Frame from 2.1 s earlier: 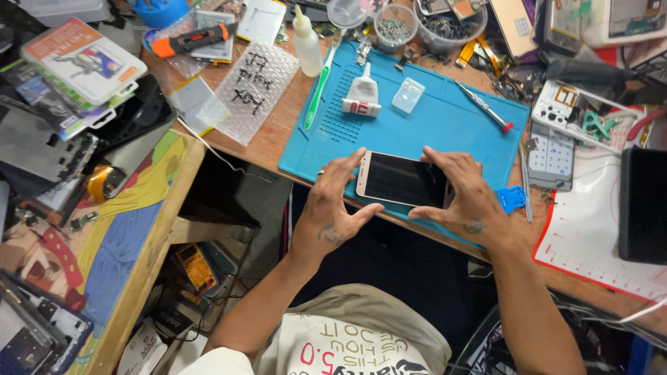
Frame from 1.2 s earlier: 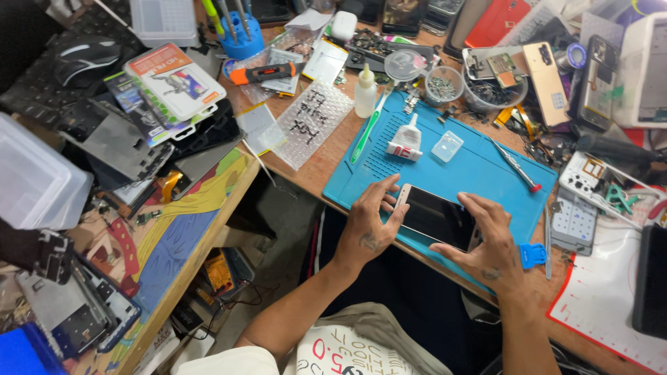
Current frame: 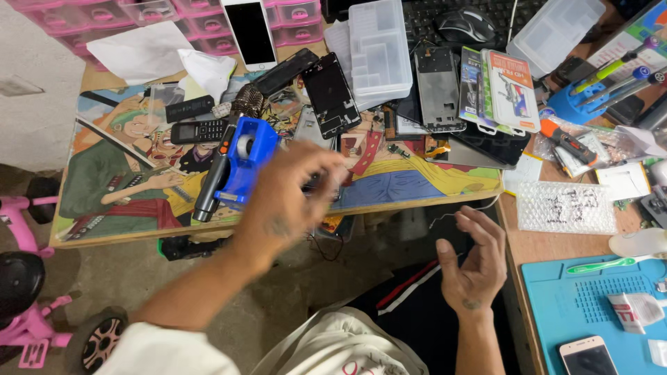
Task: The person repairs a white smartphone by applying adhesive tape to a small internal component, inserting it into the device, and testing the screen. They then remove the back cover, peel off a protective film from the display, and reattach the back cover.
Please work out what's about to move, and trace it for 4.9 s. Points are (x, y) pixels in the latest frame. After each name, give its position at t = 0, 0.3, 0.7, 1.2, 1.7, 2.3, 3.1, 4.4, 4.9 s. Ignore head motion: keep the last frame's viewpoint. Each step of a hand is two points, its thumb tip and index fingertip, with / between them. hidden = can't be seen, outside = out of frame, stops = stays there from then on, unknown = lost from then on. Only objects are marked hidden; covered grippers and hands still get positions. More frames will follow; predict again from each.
black phone screen assembly: (329, 96) (329, 96) (329, 96) (329, 97) (387, 73) (387, 49) (504, 88) hidden hidden
roll of adhesive tape: hidden hidden hidden hidden (319, 84) (316, 71) outside outside outside
dark flat phone panel: (286, 72) (287, 60) (308, 54) (300, 52) (298, 52) (327, 64) (425, 106) hidden hidden
left hand: (336, 169)/(334, 163) (296, 98)/(294, 97) (294, 86)/(297, 88) (292, 94)/(288, 89) (305, 91)/(304, 91) (318, 61)/(307, 65) outside outside outside
right hand: (439, 240)/(462, 219) (426, 236)/(443, 217) (374, 154)/(381, 133) (356, 118)/(352, 121) (423, 105)/(416, 106) (415, 97)/(415, 95) (579, 282)/(626, 263) outside outside

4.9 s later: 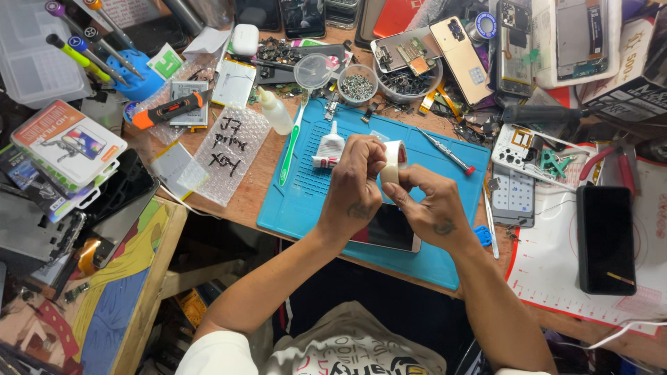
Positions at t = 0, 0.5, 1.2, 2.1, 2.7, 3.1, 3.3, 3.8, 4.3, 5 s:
roll of adhesive tape: (393, 165) (394, 161) (387, 165) (379, 167) (383, 165) (382, 164) (381, 164) (381, 164) (381, 164) (331, 159)
left hand: (373, 167)/(378, 156) (390, 165)/(388, 156) (380, 164)/(382, 150) (372, 164)/(371, 161) (380, 162)/(377, 155) (380, 163)/(379, 151) (381, 164)/(374, 145) (377, 163)/(374, 159) (375, 160)/(373, 158) (323, 160)/(321, 158)
right hand: (386, 189)/(387, 179) (391, 185)/(389, 176) (382, 188)/(382, 179) (377, 184)/(375, 178) (382, 182)/(378, 174) (381, 183)/(378, 173) (381, 182)/(378, 174) (379, 185)/(376, 173) (380, 184)/(374, 176) (409, 162)/(409, 153)

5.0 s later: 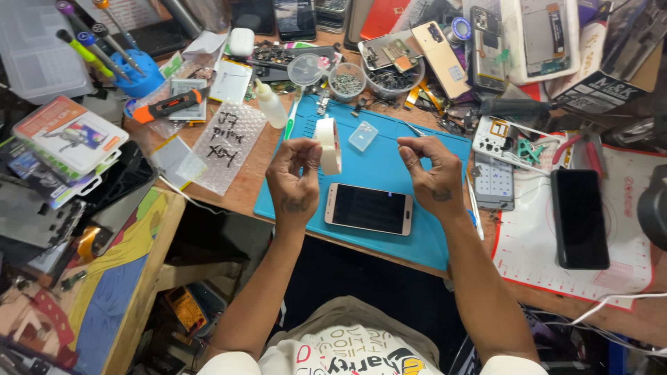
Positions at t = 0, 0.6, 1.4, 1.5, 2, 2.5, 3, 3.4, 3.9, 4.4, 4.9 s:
roll of adhesive tape: (328, 146) (262, 181) (192, 237) (182, 245) (146, 275) (138, 277) (163, 254) (201, 231) (228, 219) (236, 213) (245, 209)
left hand: (321, 147)/(319, 146) (256, 191)/(252, 188) (185, 252)/(181, 252) (169, 261)/(165, 260) (123, 294)/(117, 295) (114, 298)/(81, 298) (148, 263)/(137, 263) (193, 239)/(183, 238) (219, 226)/(210, 225) (236, 216)/(229, 214) (241, 215)/(231, 203)
right hand: (401, 149)/(400, 141) (354, 176)/(353, 163) (213, 262)/(208, 242) (205, 266)/(201, 248) (178, 280)/(177, 262) (171, 273)/(169, 258) (187, 265)/(189, 250) (217, 253)/(214, 236) (243, 241)/(242, 228) (245, 226)/(246, 215) (249, 228)/(247, 216)

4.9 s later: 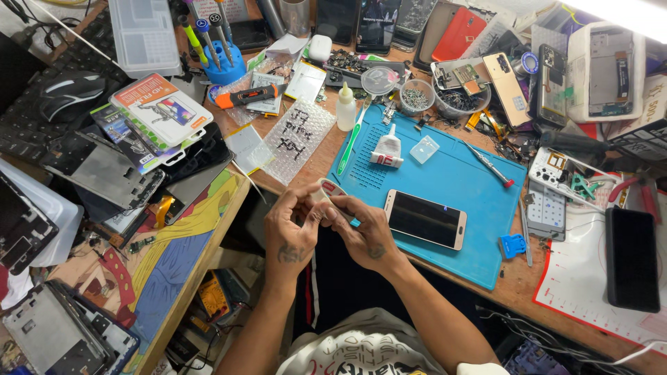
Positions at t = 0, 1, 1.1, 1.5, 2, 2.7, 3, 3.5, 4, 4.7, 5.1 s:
roll of adhesive tape: (328, 196) (386, 186) (390, 184) (403, 184) (402, 182) (367, 183) (364, 186) (362, 192) (353, 175) stops
small piece of tape: hidden hidden hidden hidden hidden hidden hidden hidden (316, 166) (342, 201) (348, 211)
left hand: (328, 200)/(319, 188) (380, 190)/(371, 190) (382, 189)/(373, 190) (396, 191)/(388, 191) (393, 191)/(386, 188) (358, 190)/(354, 190) (358, 189)/(354, 191) (349, 187)/(348, 191) (296, 185)/(309, 172) (323, 212)/(334, 200) (336, 215)/(340, 209)
right hand: (327, 213)/(324, 204) (382, 196)/(376, 195) (385, 197)/(379, 194) (395, 197)/(393, 193) (392, 202)/(391, 196) (364, 197)/(365, 193) (367, 194)/(366, 196) (374, 189)/(365, 195) (342, 199)/(340, 192) (357, 203)/(347, 202) (355, 211)/(352, 216)

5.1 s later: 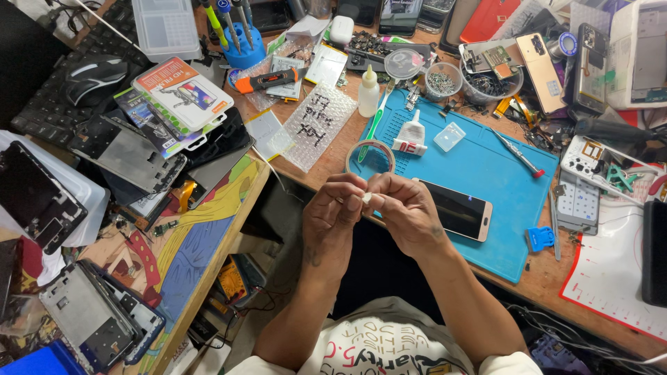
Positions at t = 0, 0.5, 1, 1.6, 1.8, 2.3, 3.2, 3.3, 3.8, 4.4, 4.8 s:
small piece of tape: (367, 198) (370, 214) (368, 202) (370, 189) (374, 186) (384, 184) (392, 200) (390, 199) (385, 198) (362, 194) (359, 197)
left hand: (355, 202)/(359, 196) (360, 212)/(363, 207) (364, 207)/(361, 201) (353, 200)/(363, 190) (353, 200)/(367, 184) (366, 206)/(376, 184) (387, 193)/(386, 196) (386, 191)/(384, 195) (382, 193)/(378, 193) (359, 191)/(356, 190) (354, 199)/(350, 194)
right hand: (374, 198)/(370, 203) (375, 215)/(372, 221) (382, 203)/(376, 194) (372, 211)/(373, 196) (373, 207)/(374, 192) (387, 198)/(388, 191) (390, 208)/(394, 205) (390, 210)/(395, 205) (392, 202)/(390, 206) (383, 203)/(386, 196) (364, 200)/(366, 198)

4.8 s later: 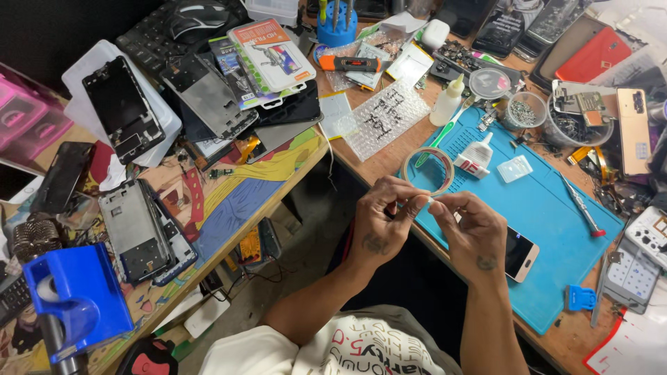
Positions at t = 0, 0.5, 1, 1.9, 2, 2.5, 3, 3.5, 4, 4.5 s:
small piece of tape: (430, 200) (441, 197) (483, 207) (519, 226) (517, 226) (487, 201) (500, 210) (498, 207) (534, 210) (580, 249)
red-handled cutting pliers: outside outside outside outside outside outside outside outside outside (554, 280)
left hand: (428, 199)/(425, 193) (438, 197)/(438, 186) (479, 212)/(477, 196) (522, 225)/(509, 224) (519, 222)/(506, 223) (485, 197)/(477, 199) (498, 206)/(489, 207) (494, 203)/(487, 204) (516, 219)/(523, 211) (559, 251)/(570, 242)
right hand: (432, 204)/(434, 203) (444, 202)/(445, 204) (488, 215)/(486, 215) (519, 235)/(523, 234) (524, 237)/(526, 235) (534, 245)/(535, 245) outside outside outside (553, 280)/(570, 256)

